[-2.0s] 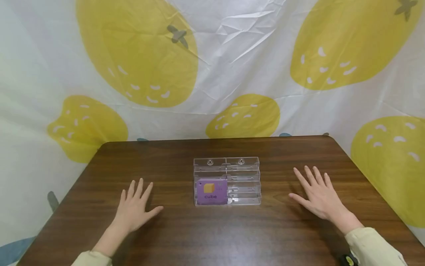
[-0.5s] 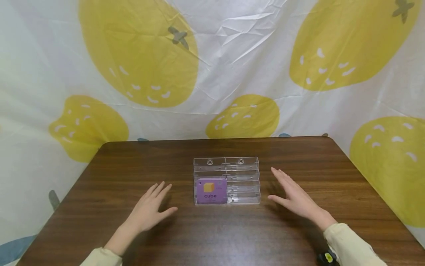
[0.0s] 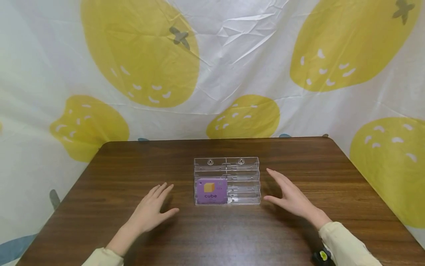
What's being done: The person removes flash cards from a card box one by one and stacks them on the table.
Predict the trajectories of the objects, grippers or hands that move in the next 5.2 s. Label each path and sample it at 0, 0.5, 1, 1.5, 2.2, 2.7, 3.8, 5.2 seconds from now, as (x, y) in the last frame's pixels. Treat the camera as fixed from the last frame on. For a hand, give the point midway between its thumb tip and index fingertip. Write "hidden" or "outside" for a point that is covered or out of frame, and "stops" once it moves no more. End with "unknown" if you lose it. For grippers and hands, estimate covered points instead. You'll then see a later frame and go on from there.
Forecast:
left hand: (180, 193) (183, 192) (189, 190) (192, 185) (198, 180) (200, 178) stops

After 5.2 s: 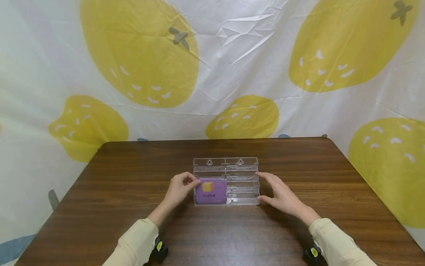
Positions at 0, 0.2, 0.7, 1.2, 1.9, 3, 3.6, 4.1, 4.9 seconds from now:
purple cube flash card: (211, 191) (210, 190) (209, 189) (208, 185) (203, 179) (192, 191) (188, 198) (185, 208) (183, 222)
left hand: (202, 179) (201, 179) (200, 177) (199, 173) (194, 167) (187, 174) (182, 181) (180, 189) (179, 201)

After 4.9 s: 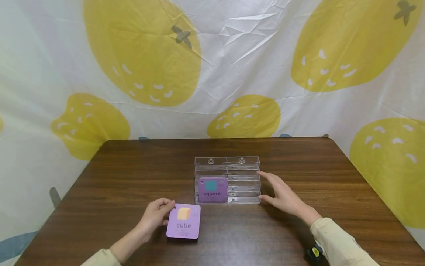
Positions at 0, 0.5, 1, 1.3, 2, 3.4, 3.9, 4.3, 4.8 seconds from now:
purple cube flash card: (184, 221) (185, 229) (184, 230) stops
left hand: (180, 200) (182, 207) (181, 208) (181, 210) (180, 212) (192, 192) (196, 188) (199, 187) (202, 182)

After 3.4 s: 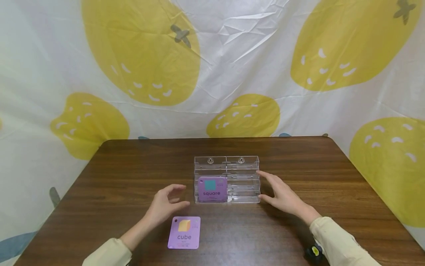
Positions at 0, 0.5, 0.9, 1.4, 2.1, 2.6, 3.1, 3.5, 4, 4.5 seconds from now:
left hand: (191, 192) (196, 188) (199, 186) (201, 182) (204, 179) stops

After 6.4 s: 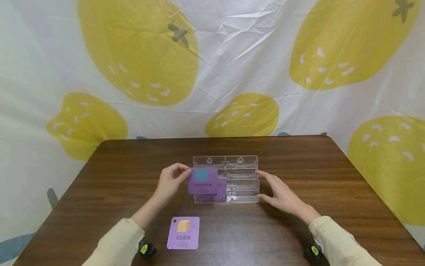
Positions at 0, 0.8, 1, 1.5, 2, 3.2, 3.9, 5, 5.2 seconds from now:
purple square flash card: (203, 181) (193, 196) (193, 197) (189, 206) (184, 213) (183, 230) stops
left hand: (194, 169) (187, 180) (187, 182) (183, 190) (179, 196) (180, 210) (179, 212) (181, 202) (183, 200)

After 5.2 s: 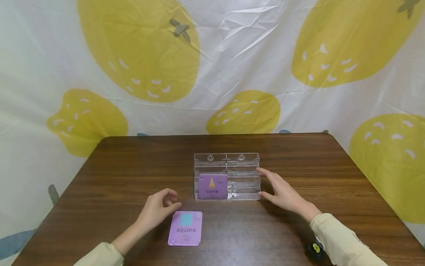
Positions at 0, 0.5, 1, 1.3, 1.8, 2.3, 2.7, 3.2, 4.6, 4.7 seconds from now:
left hand: (184, 197) (190, 191) (195, 185) (199, 182) (202, 178) (204, 176) (205, 176) (205, 176) (202, 173) (202, 173)

